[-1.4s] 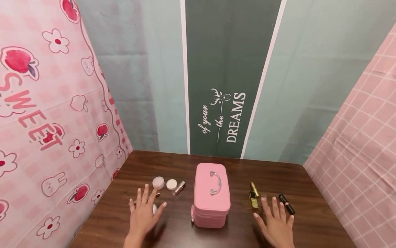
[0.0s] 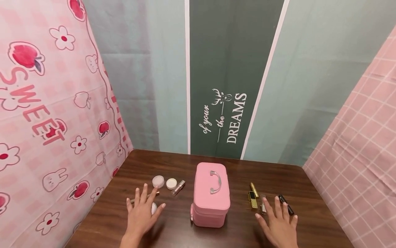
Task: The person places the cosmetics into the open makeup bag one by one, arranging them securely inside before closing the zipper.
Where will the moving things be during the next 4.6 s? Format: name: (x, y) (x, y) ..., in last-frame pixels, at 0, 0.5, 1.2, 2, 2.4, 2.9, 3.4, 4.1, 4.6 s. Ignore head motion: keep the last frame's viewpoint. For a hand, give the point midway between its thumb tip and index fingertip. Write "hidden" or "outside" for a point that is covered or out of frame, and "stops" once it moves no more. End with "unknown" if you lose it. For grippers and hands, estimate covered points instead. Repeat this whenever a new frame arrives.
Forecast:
left hand: (163, 198) (163, 200) (161, 205) (170, 209) (175, 210) (175, 209) (170, 207) (154, 209) (143, 212)
right hand: (267, 209) (267, 209) (266, 221) (262, 216) (258, 212) (247, 207) (235, 203) (217, 201) (215, 202)

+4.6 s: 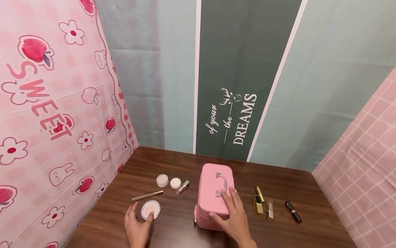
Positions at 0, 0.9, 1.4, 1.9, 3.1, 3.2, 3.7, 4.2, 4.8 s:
pink makeup case with silver handle: (216, 196) (216, 197) (216, 194) (217, 195) (219, 194) (220, 195) (221, 194) (225, 195) (228, 196)
left hand: (146, 212) (141, 217) (148, 217) (151, 217) (151, 217) (151, 217) (152, 216) (153, 217) (148, 217)
right hand: (220, 205) (221, 205) (225, 203) (226, 205) (237, 204) (240, 204) (248, 205) (256, 207) (262, 204)

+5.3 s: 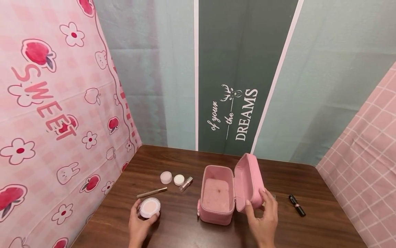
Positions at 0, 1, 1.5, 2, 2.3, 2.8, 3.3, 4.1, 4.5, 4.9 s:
round powder compact: (150, 207) (158, 204) (166, 200) (171, 197) (173, 196) (179, 194) (186, 191) (202, 185) (210, 182) (213, 179)
left hand: (151, 210) (161, 206) (169, 203) (175, 199) (176, 198) (182, 196) (190, 193) (206, 187) (215, 184) (217, 181)
right hand: (260, 199) (267, 200) (267, 201) (272, 201) (273, 201) stops

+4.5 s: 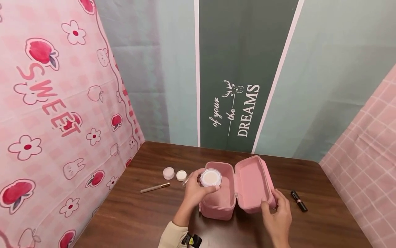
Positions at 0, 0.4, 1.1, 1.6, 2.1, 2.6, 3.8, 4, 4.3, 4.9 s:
round powder compact: (210, 178) (214, 175) (214, 172) (216, 171) (219, 172) (221, 173) (225, 178) (224, 180) (220, 183) (220, 182)
left hand: (215, 180) (218, 177) (218, 173) (220, 172) (223, 174) (225, 175) (227, 179) (226, 180) (225, 180) (225, 177)

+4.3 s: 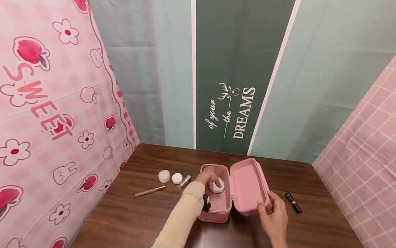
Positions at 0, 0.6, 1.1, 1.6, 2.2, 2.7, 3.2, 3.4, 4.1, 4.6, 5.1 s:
left hand: (221, 183) (222, 179) (216, 181) (211, 186) (201, 184) (191, 190) (183, 190) (180, 190) (173, 187) (169, 180) (163, 178)

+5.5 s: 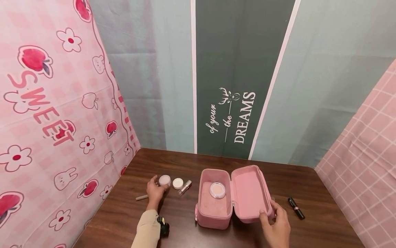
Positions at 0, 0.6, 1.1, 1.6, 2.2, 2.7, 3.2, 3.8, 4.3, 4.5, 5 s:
small pale pink jar: (165, 181) (165, 181) (165, 182) (166, 183) (163, 191) (166, 191) (169, 190) (179, 191) (189, 190) (191, 190) (200, 190)
left hand: (165, 182) (167, 183) (169, 185) (168, 186) (165, 194) (168, 194) (172, 193) (182, 195) (192, 194) (194, 194) (202, 195)

